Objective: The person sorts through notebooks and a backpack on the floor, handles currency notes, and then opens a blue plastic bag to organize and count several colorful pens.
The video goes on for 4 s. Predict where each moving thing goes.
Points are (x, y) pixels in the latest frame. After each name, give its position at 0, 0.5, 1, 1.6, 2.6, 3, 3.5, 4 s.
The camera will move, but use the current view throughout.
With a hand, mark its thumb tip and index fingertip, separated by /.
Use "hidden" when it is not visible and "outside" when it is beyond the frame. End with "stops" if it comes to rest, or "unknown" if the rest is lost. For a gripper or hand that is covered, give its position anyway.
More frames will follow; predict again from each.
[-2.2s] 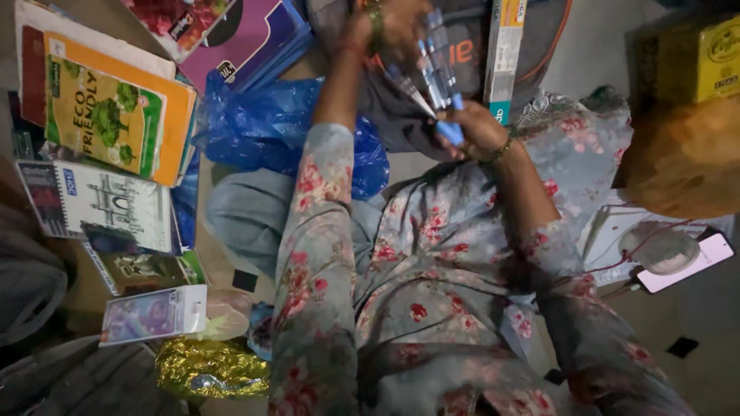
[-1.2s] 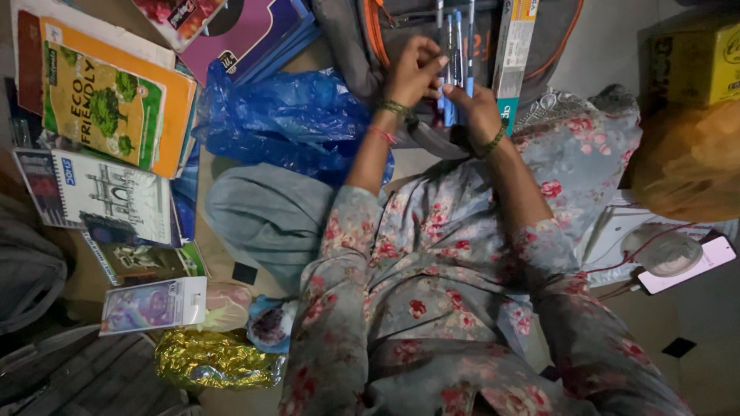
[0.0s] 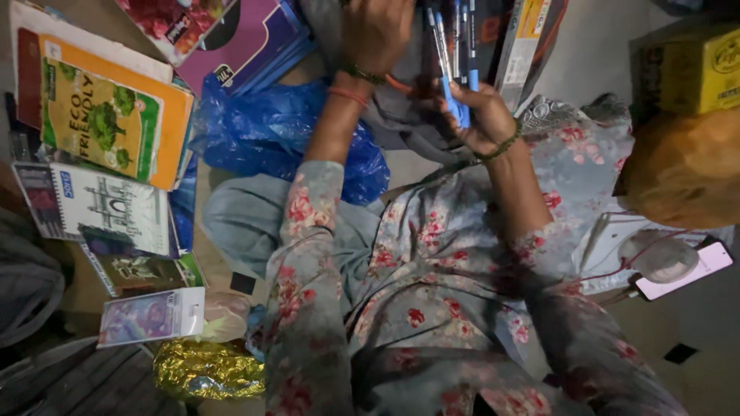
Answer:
bunch of blue-capped pens: (453, 67) (436, 14) hidden hidden hidden hidden hidden hidden
long Apsara stationery box: (523, 52) (523, 52) (523, 52) (496, 92) (524, 22) (484, 13) hidden hidden
grey backpack with orange trim: hidden (439, 65) (433, 72) (453, 66) (465, 65) (454, 66) (451, 66) (430, 116)
right hand: (455, 86)/(440, 85) outside/(427, 13) (439, 38)/(453, 10) (493, 99)/(493, 86) (544, 8)/outside (465, 54)/(466, 36) (472, 41)/(487, 6) (372, 168)/(350, 153)

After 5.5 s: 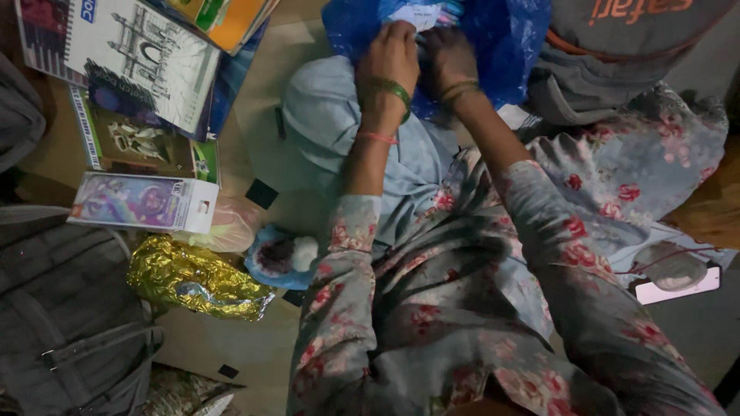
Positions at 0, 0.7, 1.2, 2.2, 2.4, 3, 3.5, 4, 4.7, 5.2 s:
blue plastic bag: (462, 35) (462, 37) (451, 43) (456, 48) (456, 48) (452, 51) (454, 52) (471, 49) (454, 44) (454, 44)
bunch of pastel patterned pens: hidden (457, 46) (406, 17) (410, 21) (415, 23) (400, 19) (393, 17) (384, 21) (450, 30) (461, 40)
light blue patterned pen: hidden hidden hidden hidden hidden hidden hidden (465, 56) (504, 27) (492, 29)
left hand: (407, 34)/(408, 33) (462, 49)/(471, 50) (412, 9)/outside outside (418, 5)/outside outside (387, 4)/outside (376, 5)/(390, 3) (452, 29)/(466, 18) (471, 36)/(481, 24)
right hand: (425, 65)/(427, 42) (462, 86)/(452, 92) (465, 21)/(463, 13) (503, 46)/(502, 40) (511, 35)/(507, 31) (449, 48)/(451, 43) (439, 31)/(448, 26) (403, 48)/(410, 31) (479, 50)/(480, 52) (488, 43)/(502, 45)

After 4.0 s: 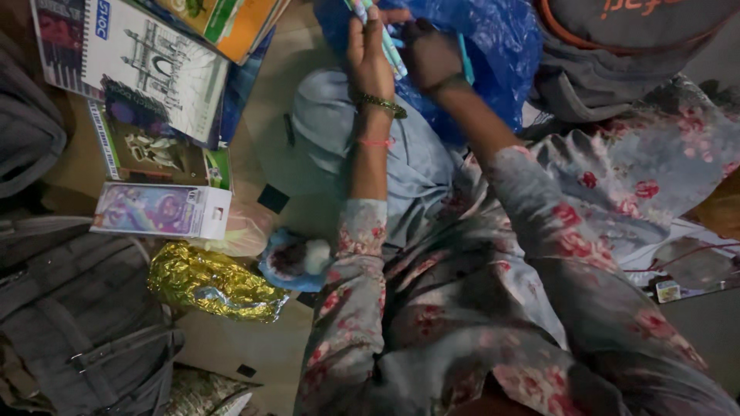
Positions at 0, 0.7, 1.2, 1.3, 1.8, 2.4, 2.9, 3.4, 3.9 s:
blue plastic bag: (468, 52) (440, 57) (440, 57) (440, 57) (440, 57) (440, 57) (454, 55) (452, 51) (452, 63)
bunch of pastel patterned pens: (379, 28) (446, 34) (459, 43) (463, 40) (460, 42) (409, 26) (381, 18) (365, 20) (376, 21)
light blue patterned pen: (465, 58) (500, 29) (488, 32) (511, 23) hidden hidden hidden hidden hidden
left hand: (370, 13)/(385, 9) (448, 32)/(462, 21) (468, 38)/(478, 26) (470, 41)/(479, 30) (465, 48)/(474, 24) (420, 10)/(418, 5) (394, 12)/outside (383, 17)/(388, 14) (391, 14)/(397, 9)
right hand: (401, 52)/(408, 35) (476, 53)/(477, 55) (485, 46)/(499, 47) (502, 51)/(511, 35) (482, 56)/(476, 15) (489, 47)/(502, 9) (447, 48)/(447, 35) (439, 54)/(444, 35) (467, 33)/(471, 26)

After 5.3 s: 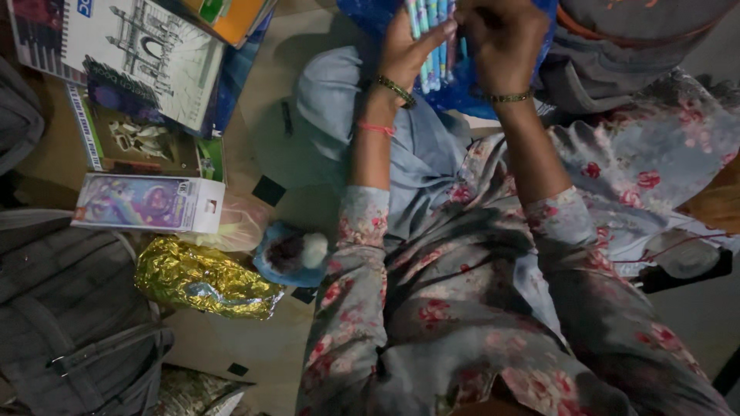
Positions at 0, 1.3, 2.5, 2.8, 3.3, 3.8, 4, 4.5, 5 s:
bunch of pastel patterned pens: (431, 35) (376, 21) (439, 38) (438, 37) (396, 20) (387, 16) (390, 16) (388, 14) (414, 22)
left hand: (449, 27)/(445, 8) (390, 4)/(380, 7) (454, 35)/(455, 14) (458, 33)/(455, 15) outside outside outside outside (420, 1)/outside
right hand: (465, 8)/(468, 4) (438, 64)/(434, 55) (472, 41)/outside (471, 46)/(474, 1) (477, 50)/(470, 32) (442, 25)/(446, 20) (429, 23)/(437, 14) (438, 44)/(440, 32) (485, 24)/(491, 23)

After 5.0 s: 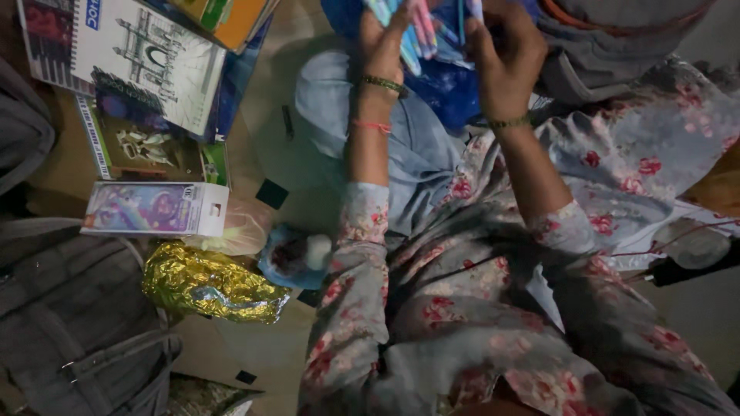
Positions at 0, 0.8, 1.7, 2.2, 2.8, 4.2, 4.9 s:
blue plastic bag: (445, 55) (445, 55) (456, 57) (468, 58) stops
bunch of pastel patterned pens: (405, 25) (433, 32) (388, 29) (387, 28) (409, 36) (502, 124) (503, 176)
lilac patterned pen: hidden hidden hidden hidden (469, 62) (510, 141) hidden
left hand: (409, 5)/outside (451, 27)/(448, 10) (398, 4)/outside (398, 5)/outside (426, 24)/outside (515, 151)/(516, 137) (526, 173)/(520, 160)
right hand: (473, 23)/(479, 22) (459, 0)/(470, 11) (450, 32)/(448, 28) (433, 52)/(437, 28) (480, 102)/(461, 77) (565, 119)/(569, 102) (518, 115)/(504, 124)

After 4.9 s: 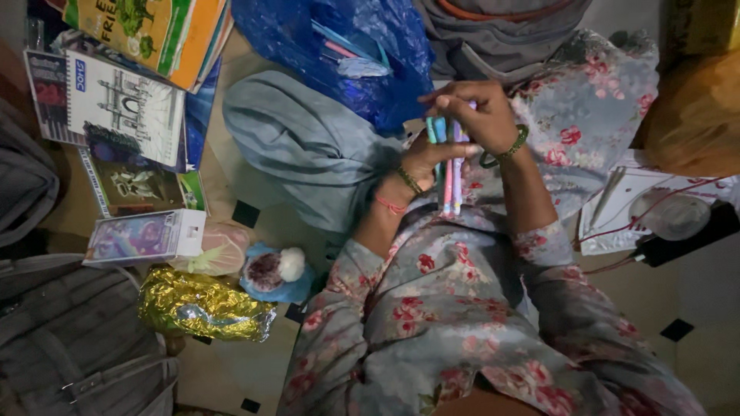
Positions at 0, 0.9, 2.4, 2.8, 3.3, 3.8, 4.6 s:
blue plastic bag: (341, 49) (341, 49) (341, 49) (341, 49) (341, 49) (341, 49) (366, 59)
bunch of pastel patterned pens: (447, 156) (439, 119) (446, 128) (444, 127) (437, 128) (341, 96) (295, 50)
left hand: (469, 150)/(464, 139) (462, 107)/(451, 94) (463, 116)/(463, 93) (460, 123)/(447, 95) (444, 111)/(440, 105) (357, 78)/(355, 74) (326, 45)/(312, 44)
right hand: (443, 97)/(435, 108) (461, 87)/(433, 84) (417, 114)/(428, 82) (443, 138)/(446, 74) (494, 88)/(449, 76) (419, 83)/(405, 80) (377, 100)/(363, 89)

